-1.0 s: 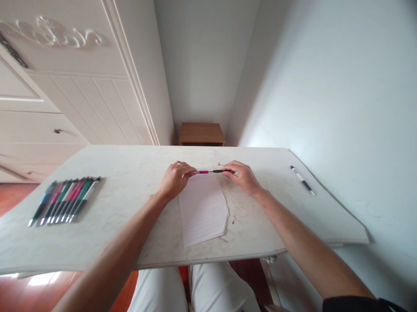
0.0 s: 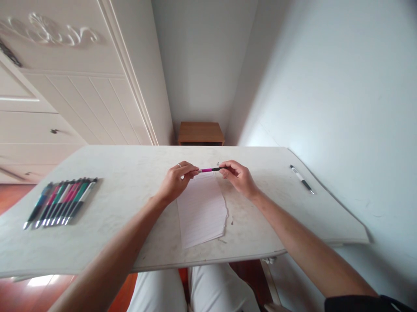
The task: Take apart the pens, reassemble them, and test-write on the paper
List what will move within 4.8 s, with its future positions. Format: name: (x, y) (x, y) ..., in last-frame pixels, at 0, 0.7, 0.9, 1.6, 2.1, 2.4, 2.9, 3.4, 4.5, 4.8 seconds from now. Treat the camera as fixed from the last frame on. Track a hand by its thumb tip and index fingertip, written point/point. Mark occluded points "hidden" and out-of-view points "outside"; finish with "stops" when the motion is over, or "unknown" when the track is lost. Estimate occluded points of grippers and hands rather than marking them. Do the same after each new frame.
left hand: (196, 171)/(200, 172) (198, 166)/(197, 163) (197, 168)/(198, 166) (197, 170)/(198, 175) (203, 173)/(198, 169) (200, 167)/(198, 167) (201, 170)/(199, 172) (199, 168)/(198, 163) (193, 159)/(194, 161) (199, 166)/(197, 172)

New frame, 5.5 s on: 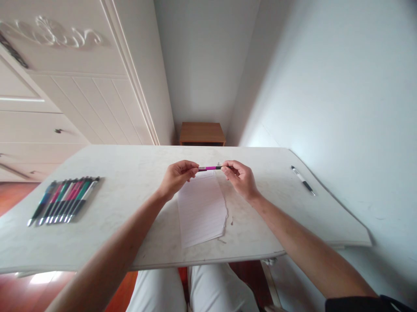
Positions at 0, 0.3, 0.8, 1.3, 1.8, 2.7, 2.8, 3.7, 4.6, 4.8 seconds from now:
left hand: (201, 170)/(199, 168) (196, 161)/(198, 166) (200, 166)/(198, 162) (201, 167)/(198, 170) (199, 166)/(198, 177) (199, 164)/(198, 174) (201, 166)/(198, 174) (198, 171)/(200, 171) (193, 169)/(195, 168) (196, 172)/(197, 171)

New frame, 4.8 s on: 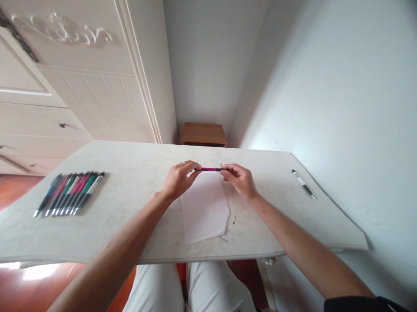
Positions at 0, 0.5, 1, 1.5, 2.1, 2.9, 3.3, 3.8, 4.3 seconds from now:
magenta pen with black grip: (210, 169) (207, 164) (200, 160) (199, 162) (201, 162) stops
left hand: (200, 171)/(201, 171) (196, 166)/(196, 165) (190, 164)/(191, 163) (189, 164)/(190, 164) (190, 165)/(190, 165) (193, 167)/(194, 168) (195, 168)/(190, 168) (194, 160)/(192, 165) (194, 167)/(190, 164)
right hand: (221, 172)/(220, 169) (223, 175)/(225, 158) (224, 164)/(220, 159) (224, 158)/(222, 159) (220, 161)/(219, 161) (218, 167)/(219, 165) stops

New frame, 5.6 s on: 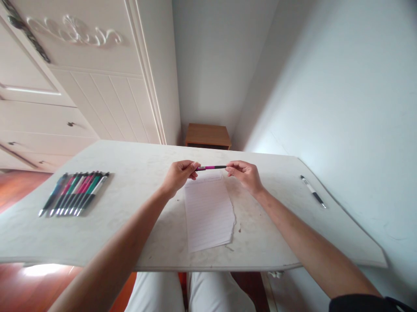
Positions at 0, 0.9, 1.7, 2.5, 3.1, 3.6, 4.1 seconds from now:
left hand: (201, 163)/(201, 169) (198, 173)/(201, 173) (202, 163)/(204, 165) (203, 167)/(201, 163) stops

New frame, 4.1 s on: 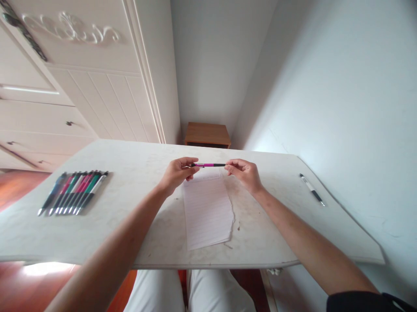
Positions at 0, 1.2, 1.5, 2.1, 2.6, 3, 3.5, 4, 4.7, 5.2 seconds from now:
magenta pen with black grip: (209, 165) (209, 166) (210, 166) (212, 166) (212, 166) (213, 167) (213, 167) (208, 169) (208, 175) (212, 193)
left hand: (201, 168)/(200, 161) (201, 164)/(197, 167) (202, 166)/(200, 162) (199, 169)/(203, 169) (199, 166)/(202, 168) (199, 166)/(203, 166) (199, 165)/(202, 166) (196, 160)/(196, 161) (202, 160)/(199, 163) (215, 172)/(211, 166)
right hand: (226, 166)/(226, 166) (226, 166)/(226, 167) (226, 166)/(226, 167) (227, 165)/(227, 167) (230, 163)/(228, 169) (230, 163)/(231, 174) (230, 162)/(232, 176) (220, 173)/(219, 178) (218, 178)/(216, 186) (212, 197)/(207, 166)

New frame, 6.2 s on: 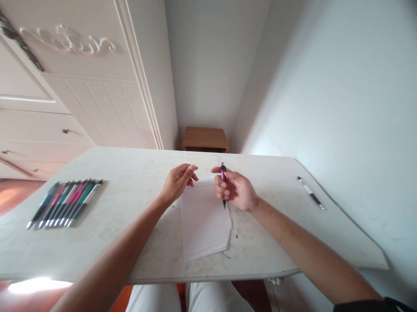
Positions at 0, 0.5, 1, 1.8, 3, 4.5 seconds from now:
magenta pen with black grip: (223, 184) (228, 189) (230, 187) stops
right hand: (223, 173)/(216, 173) (232, 168)/(232, 183) (235, 166)/(233, 179) (237, 162)/(241, 180) stops

